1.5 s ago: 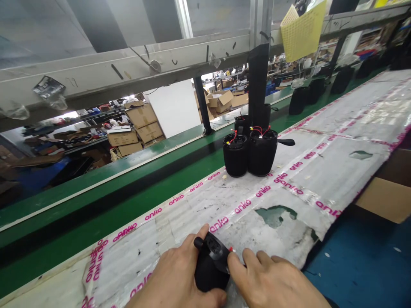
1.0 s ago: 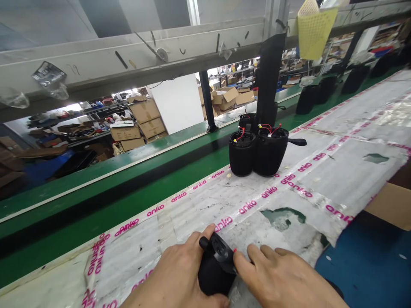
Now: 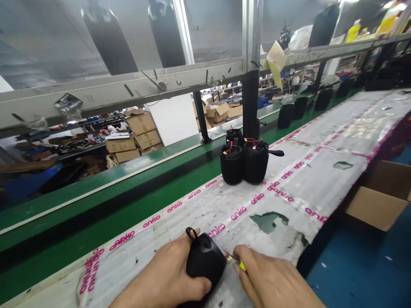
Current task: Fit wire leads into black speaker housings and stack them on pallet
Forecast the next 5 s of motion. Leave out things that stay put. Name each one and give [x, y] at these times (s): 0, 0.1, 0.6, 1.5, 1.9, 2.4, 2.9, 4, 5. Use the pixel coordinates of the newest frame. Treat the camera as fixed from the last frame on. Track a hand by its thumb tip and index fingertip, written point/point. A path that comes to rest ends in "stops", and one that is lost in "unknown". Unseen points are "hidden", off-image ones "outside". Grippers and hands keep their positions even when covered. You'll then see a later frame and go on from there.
black speaker housing with loop strap: [206, 266] [205, 265] [206, 262] [206, 260] [205, 260] [204, 259] [201, 257] [202, 257] [194, 257]
yellow-handled pry tool: [241, 264] [241, 268] [229, 269] [227, 270] [225, 269] [221, 266] [224, 266] [219, 256] [231, 248]
right hand: [243, 265]/[238, 268] [245, 269]/[237, 268] [230, 270]/[225, 271] [228, 267]/[224, 270] [227, 267]/[224, 269] [226, 266]/[222, 266] [224, 264]/[220, 267] [222, 258]/[219, 257] [229, 253]/[224, 256]

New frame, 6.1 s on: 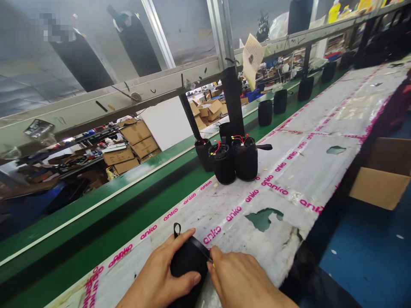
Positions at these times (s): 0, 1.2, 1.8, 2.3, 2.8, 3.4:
yellow-handled pry tool: [211, 260] [214, 269] [213, 267] [212, 265] [206, 256] [206, 255]
left hand: [195, 275]/[197, 231] [197, 265]/[187, 226] [197, 260]/[186, 232] [199, 259]/[186, 233] [196, 262]/[183, 233] [196, 261]/[182, 232]
right hand: [216, 262]/[213, 260] [216, 270]/[211, 270] [218, 269]/[211, 267] [221, 270]/[212, 266] [220, 270]/[210, 266] [219, 271]/[209, 264]

